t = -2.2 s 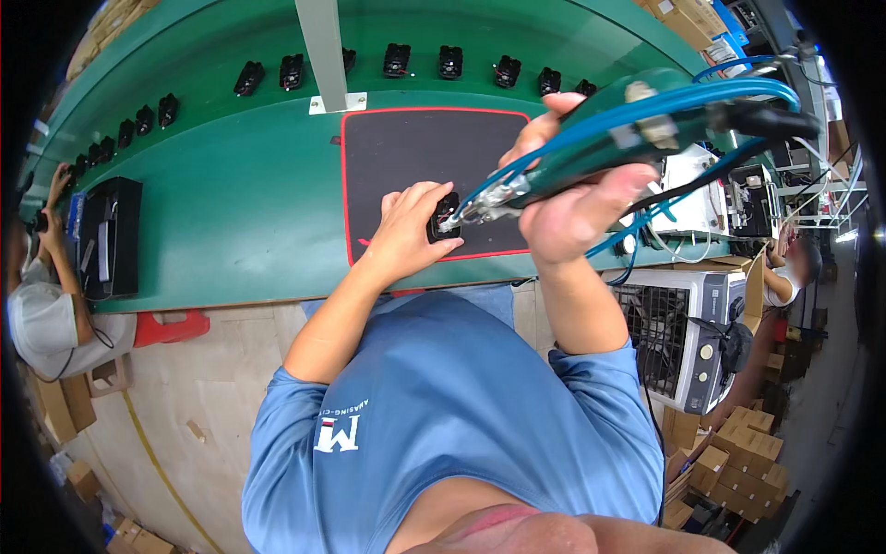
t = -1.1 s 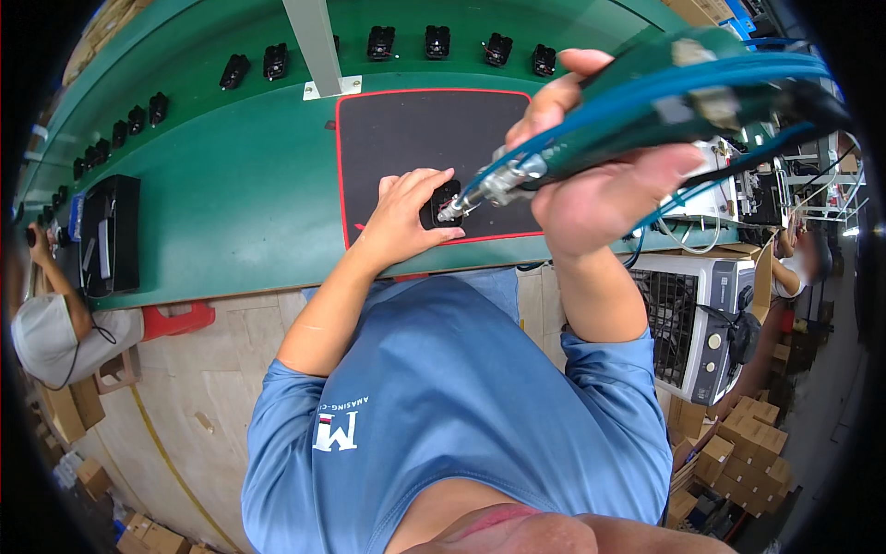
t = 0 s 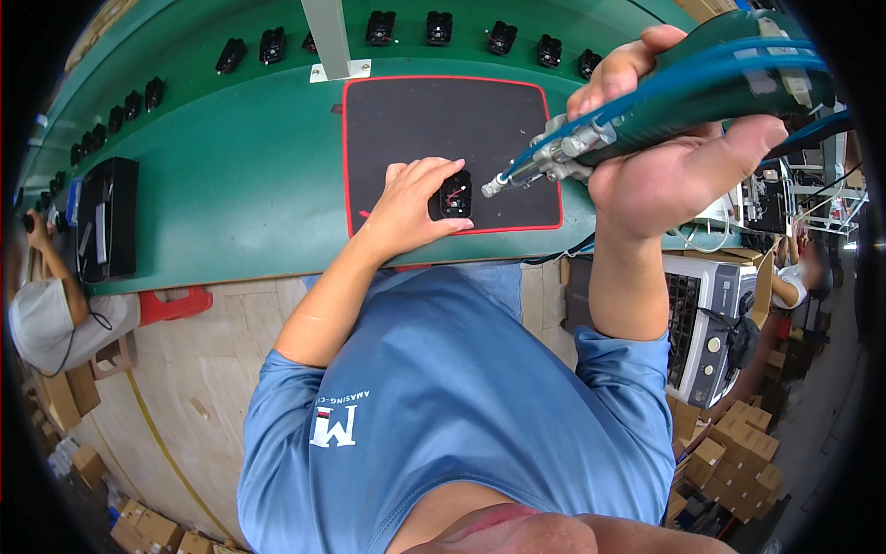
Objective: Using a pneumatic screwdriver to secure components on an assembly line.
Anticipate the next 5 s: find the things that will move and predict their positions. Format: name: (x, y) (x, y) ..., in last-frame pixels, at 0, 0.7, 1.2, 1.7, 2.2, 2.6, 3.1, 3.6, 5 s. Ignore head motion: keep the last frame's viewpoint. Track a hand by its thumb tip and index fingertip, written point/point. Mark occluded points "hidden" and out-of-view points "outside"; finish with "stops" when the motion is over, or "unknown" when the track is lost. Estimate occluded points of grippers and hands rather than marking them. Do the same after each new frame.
green pneumatic screwdriver: (685, 94) (609, 106) (630, 105) (693, 81) (679, 72) (697, 67) (680, 65) (672, 71) (703, 83)
right hand: (782, 177)/(646, 30) (679, 151)/(534, 64) (696, 157)/(556, 59) (765, 123)/(686, 32) (745, 106)/(645, 29) (764, 105)/(664, 22) (747, 95)/(666, 28) (746, 114)/(643, 24) (788, 142)/(677, 17)

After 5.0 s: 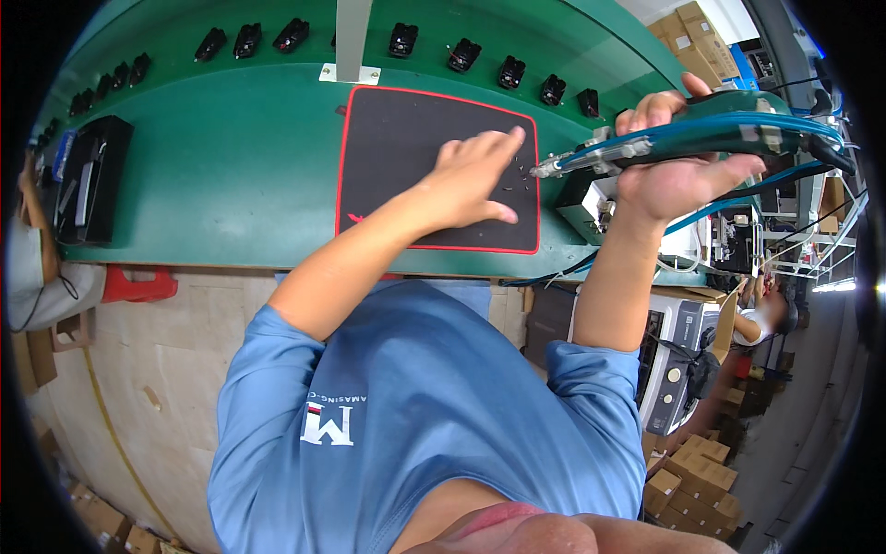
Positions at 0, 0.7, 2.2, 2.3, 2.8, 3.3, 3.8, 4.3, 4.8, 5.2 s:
green pneumatic screwdriver: (692, 134) (690, 145) (581, 145) (598, 136) (674, 125) (681, 116) (682, 115) (682, 117) (677, 114) (693, 116)
left hand: (510, 210)/(524, 147) (449, 243)/(451, 177) (450, 248)/(450, 188) (448, 247)/(449, 188) (442, 247)/(449, 184) (446, 246)/(450, 184) (444, 247)/(450, 183) (445, 246)/(452, 184) (444, 240)/(450, 180) (440, 233)/(452, 171)
right hand: (763, 190)/(680, 75) (773, 217)/(671, 74) (636, 192)/(521, 106) (647, 185)/(537, 97) (737, 173)/(665, 85) (745, 150)/(709, 79) (737, 150)/(681, 72) (734, 154)/(675, 82) (735, 146)/(668, 80) (755, 166)/(680, 68)

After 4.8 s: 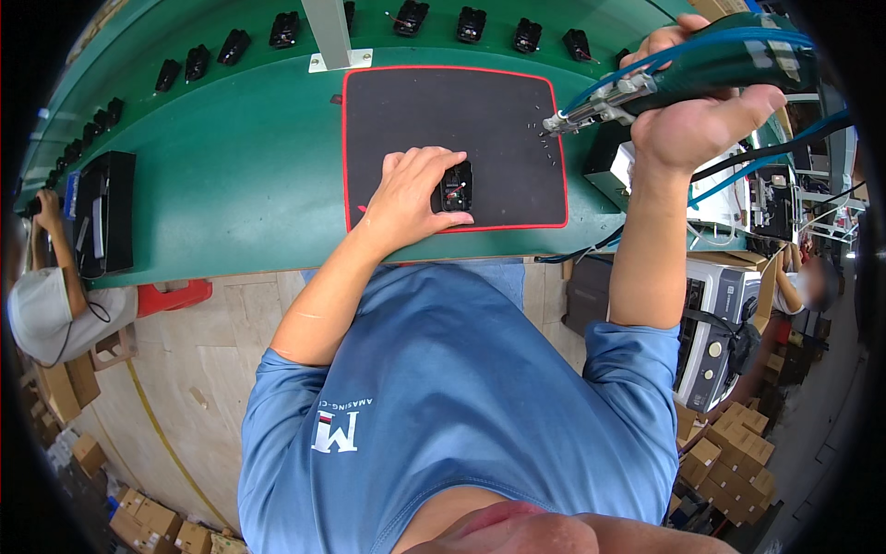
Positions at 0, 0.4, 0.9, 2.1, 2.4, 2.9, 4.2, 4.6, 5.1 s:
green pneumatic screwdriver: (703, 66) (722, 67) (714, 67) (704, 65) (711, 61) (693, 65) (664, 86) (708, 88) (603, 101)
right hand: (773, 105)/(687, 26) (797, 131)/(699, 12) (793, 122)/(688, 16) (778, 112)/(677, 16) (790, 122)/(694, 9) (767, 108)/(661, 16) (748, 148)/(609, 27) (801, 175)/(655, 1) (677, 156)/(528, 54)

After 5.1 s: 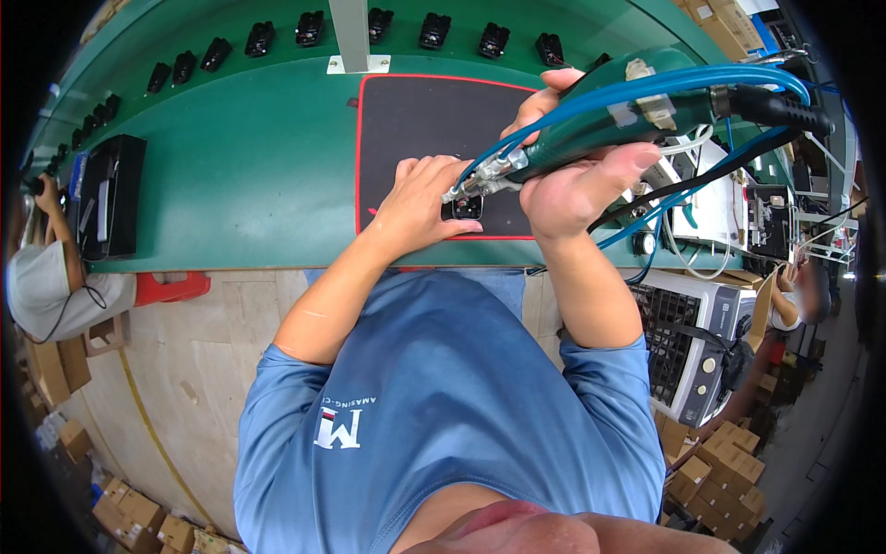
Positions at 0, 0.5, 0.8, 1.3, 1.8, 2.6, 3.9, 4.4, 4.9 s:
green pneumatic screwdriver: (609, 119) (599, 127) (595, 128) (748, 145) (681, 183) (681, 154) (709, 192) (710, 187) (709, 197)
black plastic housing: (464, 201) (464, 203) (462, 199) (375, 165) (108, 102) (105, 95) stops
black plastic housing: (183, 68) (183, 68) (183, 68) (183, 68) (183, 68) (183, 68) (157, 72) (150, 159) (139, 154)
left hand: (473, 229)/(472, 165) (473, 231)/(475, 164) (473, 228)/(472, 165) (402, 192)/(398, 116) (132, 108)/(128, 79) (156, 84)/(151, 71) (180, 77)/(177, 75) (196, 158)/(190, 143) (212, 69)/(203, 42)
right hand: (675, 171)/(541, 71) (663, 178)/(535, 81) (649, 184)/(525, 96) (807, 215)/(729, 80) (720, 225)/(671, 153) (713, 190)/(664, 126) (737, 222)/(688, 149) (740, 217)/(685, 144) (738, 230)/(689, 160)

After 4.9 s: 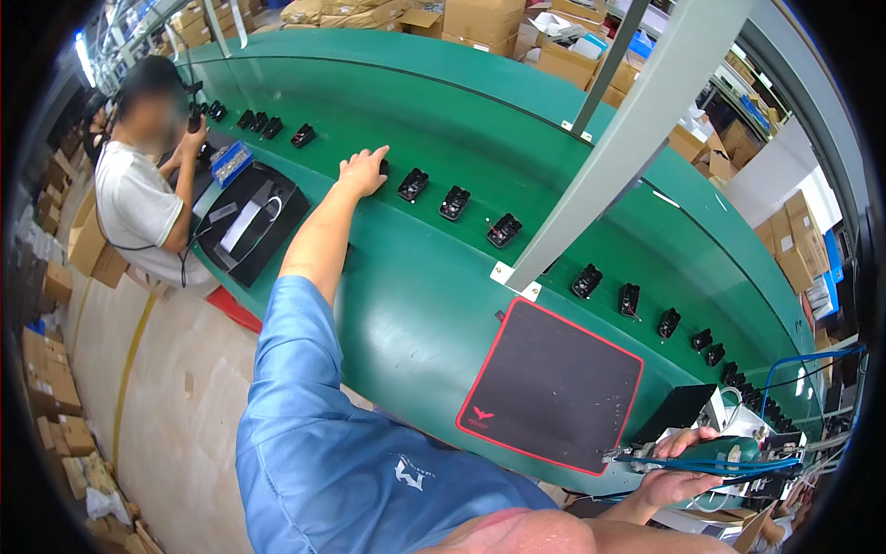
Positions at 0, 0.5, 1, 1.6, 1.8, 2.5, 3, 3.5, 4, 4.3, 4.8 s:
green pneumatic screwdriver: (709, 457) (706, 455) (712, 464) (713, 461) (716, 462) (715, 467) (714, 471) (709, 478) (713, 475) (715, 464) (717, 433)
black plastic housing: (379, 169) (385, 182) (381, 203) (376, 235) (374, 248) stops
black plastic housing: (413, 184) (414, 186) (410, 197) (406, 257) (402, 257) (390, 258) stops
black plastic housing: (454, 202) (454, 202) (454, 202) (454, 202) (453, 198) hidden hidden hidden hidden hidden (458, 294)
black plastic housing: (504, 230) (504, 230) (504, 230) (504, 230) (504, 230) (499, 219) (459, 277) (464, 299) stops
black plastic housing: (545, 261) (545, 261) (545, 261) (545, 261) (545, 261) (545, 261) (545, 261) (528, 247) (536, 296) (542, 345) (588, 424)
left hand: (383, 177)/(386, 146) (431, 168)/(410, 162) (420, 215)/(408, 183) (420, 267)/(405, 216) (455, 230)/(450, 180) (508, 228)/(480, 202) (454, 281)/(434, 254) (509, 244)/(526, 220) (504, 231)/(517, 217) (474, 276)/(492, 253) (553, 431)/(587, 387)
right hand: (721, 482)/(706, 427) (719, 481)/(705, 426) (724, 491)/(708, 435) (724, 488)/(708, 432) (724, 488)/(709, 431) (721, 496)/(707, 440) (722, 502)/(706, 444) (715, 510)/(701, 449) (715, 512)/(694, 449) (719, 498)/(702, 432) (733, 476)/(708, 383)

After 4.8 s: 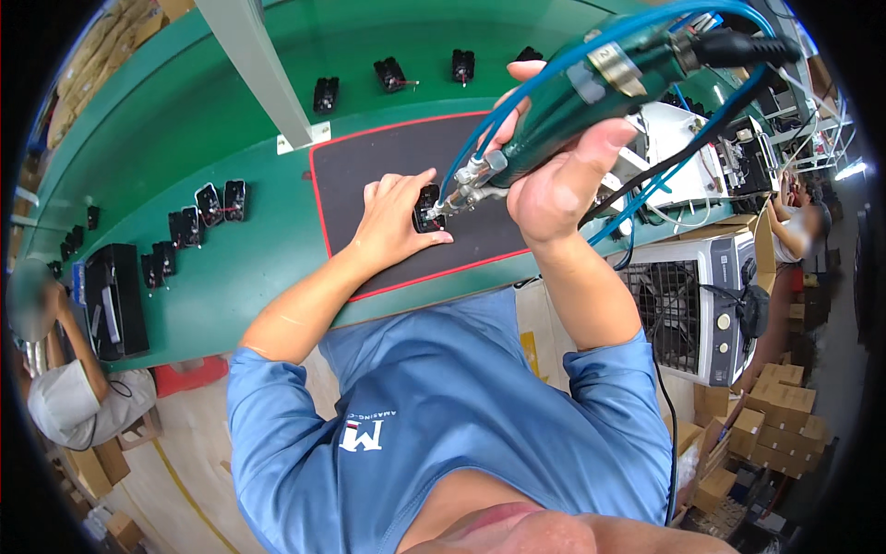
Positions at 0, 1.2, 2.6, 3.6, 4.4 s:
green pneumatic screwdriver: (574, 105) (548, 130) (524, 127) (536, 85) (621, 145)
left hand: (443, 242)/(437, 178) (452, 248)/(440, 188) (451, 252)/(442, 191) (447, 247)/(439, 188) (270, 138)/(270, 89)
right hand: (652, 143)/(516, 64) (610, 176)/(491, 102) (581, 175)/(470, 103) (614, 115)/(482, 58) (667, 178)/(574, 124)

